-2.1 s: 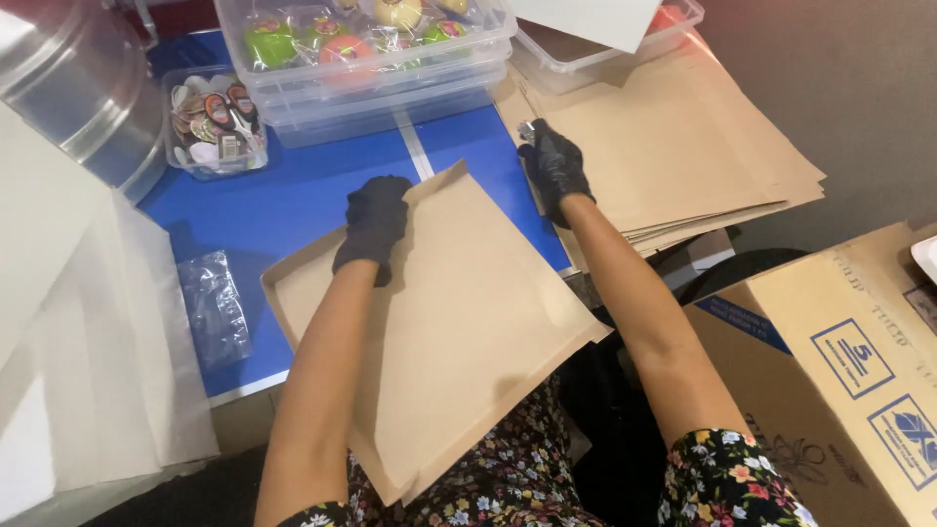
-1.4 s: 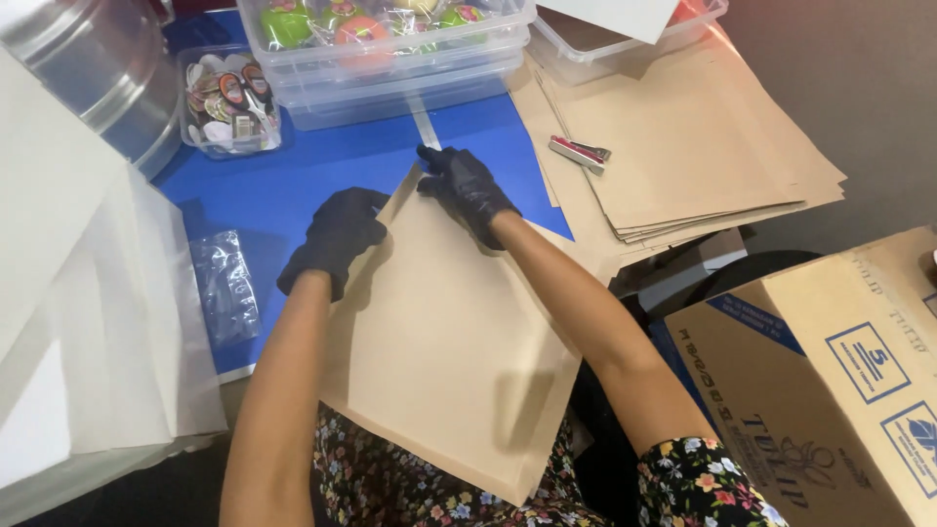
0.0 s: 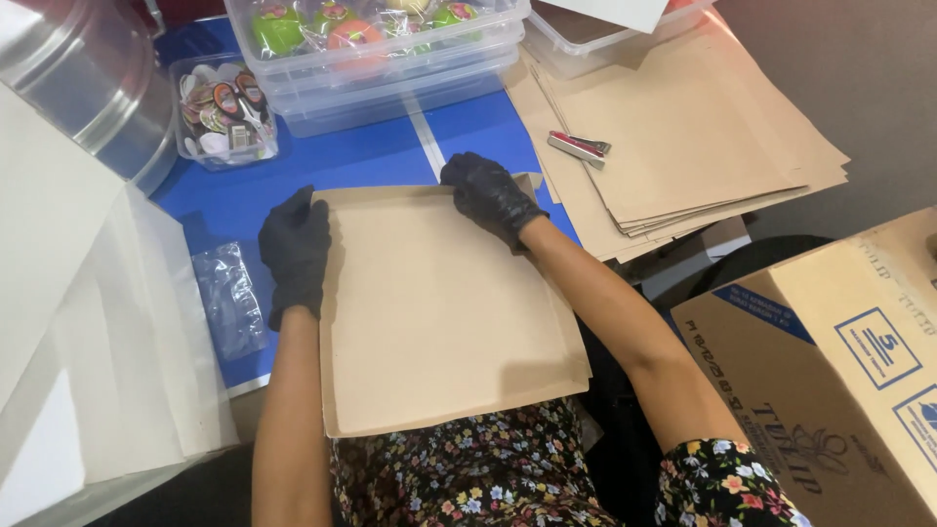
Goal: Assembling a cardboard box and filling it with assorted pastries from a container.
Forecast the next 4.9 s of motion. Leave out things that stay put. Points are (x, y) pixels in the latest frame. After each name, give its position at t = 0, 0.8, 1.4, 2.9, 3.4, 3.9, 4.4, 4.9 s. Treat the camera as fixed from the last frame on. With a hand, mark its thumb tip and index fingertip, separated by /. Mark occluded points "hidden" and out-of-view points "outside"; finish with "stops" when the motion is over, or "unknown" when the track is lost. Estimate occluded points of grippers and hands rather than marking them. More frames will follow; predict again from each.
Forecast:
brown cardboard box tray: (447, 307) (445, 283) (429, 329) (434, 297) (438, 303) (412, 302) (412, 325) (400, 336)
left hand: (320, 206)/(309, 191) (301, 215)/(308, 195) (441, 178)/(450, 152) (369, 154)/(348, 148) (356, 180)/(344, 169) (316, 177)/(301, 171) (374, 177)/(370, 158) (477, 198)/(468, 162)
right hand: (456, 193)/(440, 184) (511, 168)/(511, 124) (466, 191)/(474, 136) (542, 165)/(540, 149) (523, 171)/(515, 164) (503, 183)/(486, 173) (494, 189)/(484, 181) (487, 199)/(479, 175)

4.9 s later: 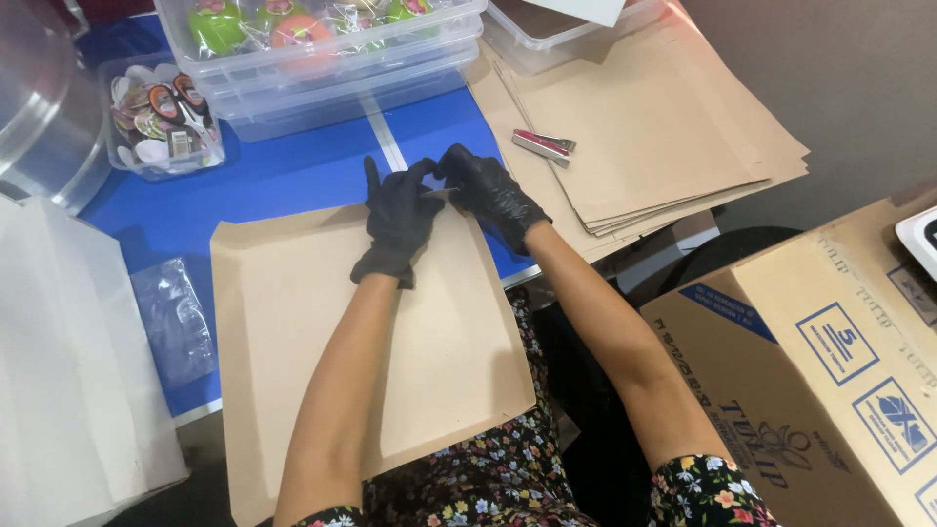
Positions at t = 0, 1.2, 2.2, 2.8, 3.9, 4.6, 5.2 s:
brown cardboard box tray: (366, 346) (373, 350) (380, 353) (375, 352) (369, 356) (403, 311) (424, 321)
small metal and red stapler: (543, 145) (532, 137) (428, 178) (397, 171) (439, 169) (482, 173) (485, 168)
left hand: (442, 198)/(430, 162) (451, 194)/(430, 191) (450, 194)/(433, 182) (448, 193)/(431, 180) (467, 208)/(447, 168) (279, 195)/(260, 175) (308, 208)/(307, 191)
right hand: (451, 200)/(441, 175) (523, 120)/(509, 118) (442, 184)/(445, 175) (433, 182)/(438, 188) (450, 181)/(453, 179) (480, 166)/(488, 152) (494, 154)/(503, 136)

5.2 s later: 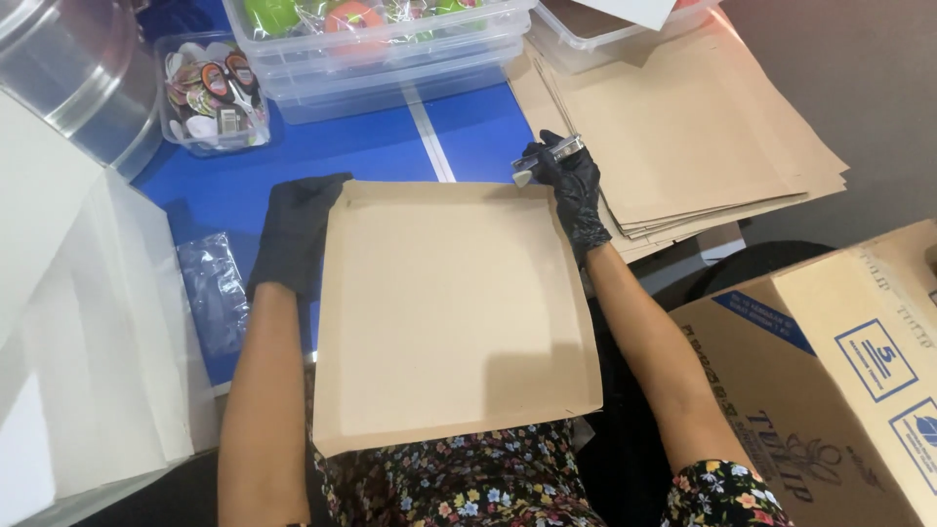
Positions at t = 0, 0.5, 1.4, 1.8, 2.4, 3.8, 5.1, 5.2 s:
brown cardboard box tray: (454, 310) (462, 300) (461, 304) (472, 304) stops
small metal and red stapler: (545, 158) (534, 124) (381, 209) (386, 164) (367, 178) (380, 200) (360, 176) (359, 175)
left hand: (353, 192)/(352, 175) (354, 190)/(342, 178) (343, 182)/(317, 167) (345, 188)/(328, 173) (339, 194)/(300, 159) (344, 185)/(316, 170) stops
right hand: (533, 151)/(542, 134) (522, 117)/(532, 90) (357, 205)/(357, 202) (369, 161)/(374, 142) (346, 177)/(352, 159) (360, 199)/(355, 184) (335, 183)/(339, 158) (336, 179)/(341, 157)

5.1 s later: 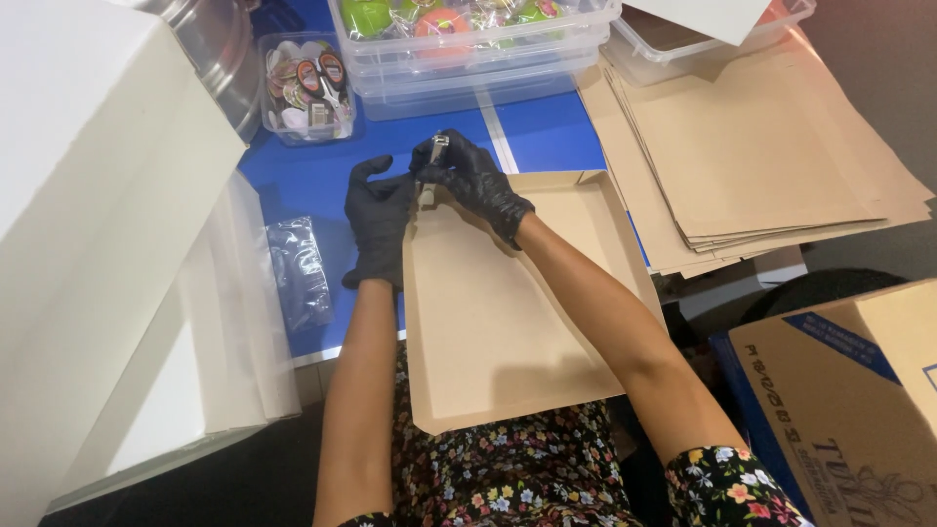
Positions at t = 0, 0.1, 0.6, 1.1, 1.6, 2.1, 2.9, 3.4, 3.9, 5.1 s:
brown cardboard box tray: (524, 297) (524, 297) (527, 299) (524, 298) (526, 300) (520, 277) (490, 353) (493, 338) (496, 312) (506, 352)
small metal and red stapler: (433, 168) (433, 167) (433, 167) (432, 162) (431, 157) (461, 122) (559, 107) (465, 199) (479, 181) (447, 203)
left hand: (413, 180)/(389, 162) (412, 181)/(388, 163) (423, 201)/(399, 151) (441, 203)/(421, 153) (436, 204)/(415, 174) (432, 277)/(414, 237) (392, 176)/(383, 153) (377, 170)/(371, 153) (402, 189)/(400, 169) (442, 214)/(426, 197)
right hand: (410, 174)/(416, 150) (411, 170)/(417, 150) (415, 172)/(423, 149) (414, 173)/(426, 151) (409, 178)/(424, 155) (434, 122)/(448, 109) (536, 111)/(535, 124) (464, 209)/(465, 191) (473, 199)/(484, 177) (445, 215)/(451, 200)

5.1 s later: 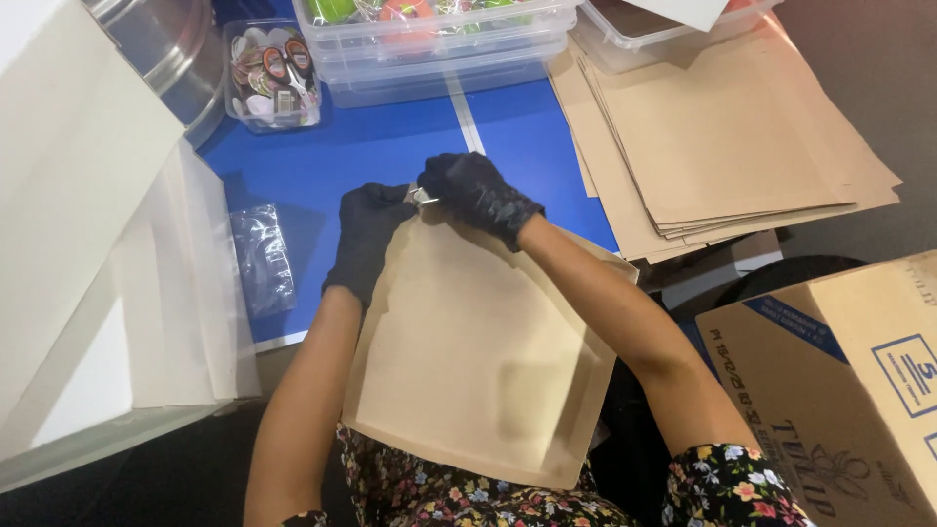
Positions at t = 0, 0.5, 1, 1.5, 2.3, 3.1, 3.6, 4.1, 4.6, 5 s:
brown cardboard box tray: (483, 344) (487, 341) (500, 349) (439, 319) (434, 327) stops
small metal and red stapler: (422, 196) (438, 181) (467, 186) (550, 179) (511, 170) (578, 140) (544, 156) (538, 151) stops
left hand: (420, 208)/(404, 190) (406, 212)/(404, 202) (446, 209)/(436, 189) (497, 174)/(505, 153) (494, 190)/(487, 168) (486, 188)/(476, 158) (484, 186)/(478, 157) (486, 186)/(476, 170) (483, 186)/(475, 169) (503, 197)/(486, 172)
right hand: (420, 209)/(426, 193) (442, 204)/(436, 172) (454, 203)/(459, 181) (513, 206)/(521, 181) (490, 189)/(491, 164) (556, 130)/(538, 138) (500, 191)/(502, 162) (495, 187)/(502, 181) (491, 182)/(497, 174) (492, 180)/(495, 170)

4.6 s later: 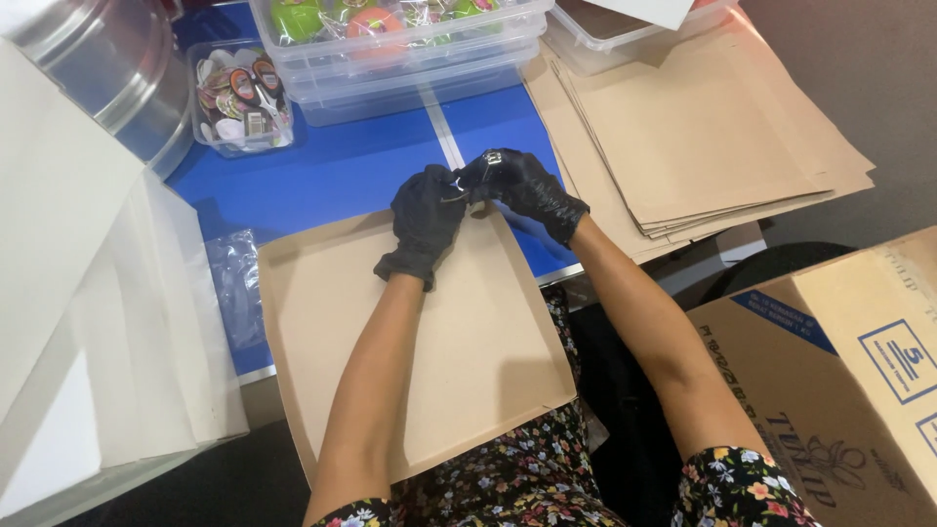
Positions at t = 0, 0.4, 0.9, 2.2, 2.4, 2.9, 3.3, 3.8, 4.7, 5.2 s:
brown cardboard box tray: (413, 340) (410, 342) (408, 346) (424, 322) (445, 320) (460, 281) (453, 283) (455, 337) (442, 282) (561, 142)
small metal and red stapler: (485, 173) (490, 172) (505, 170) (655, 142) (669, 162) (669, 162) (669, 162) (669, 162) (669, 162) hidden
left hand: (458, 195)/(447, 179) (478, 206)/(458, 182) (493, 204)/(462, 185) (300, 236)/(269, 201) (310, 238)/(304, 187) (304, 175)/(304, 152) (375, 248)/(340, 203) (391, 165)/(386, 132) (299, 118)/(295, 98) (339, 90)/(329, 71)
right hand: (462, 193)/(467, 185) (464, 190)/(466, 180) (467, 192)/(472, 188) (621, 141)/(647, 140) (575, 138)/(618, 92) (506, 148)/(522, 102) (498, 221)/(493, 162) (662, 85)/(671, 53) (384, 363)/(433, 354) (586, 190)/(572, 103)

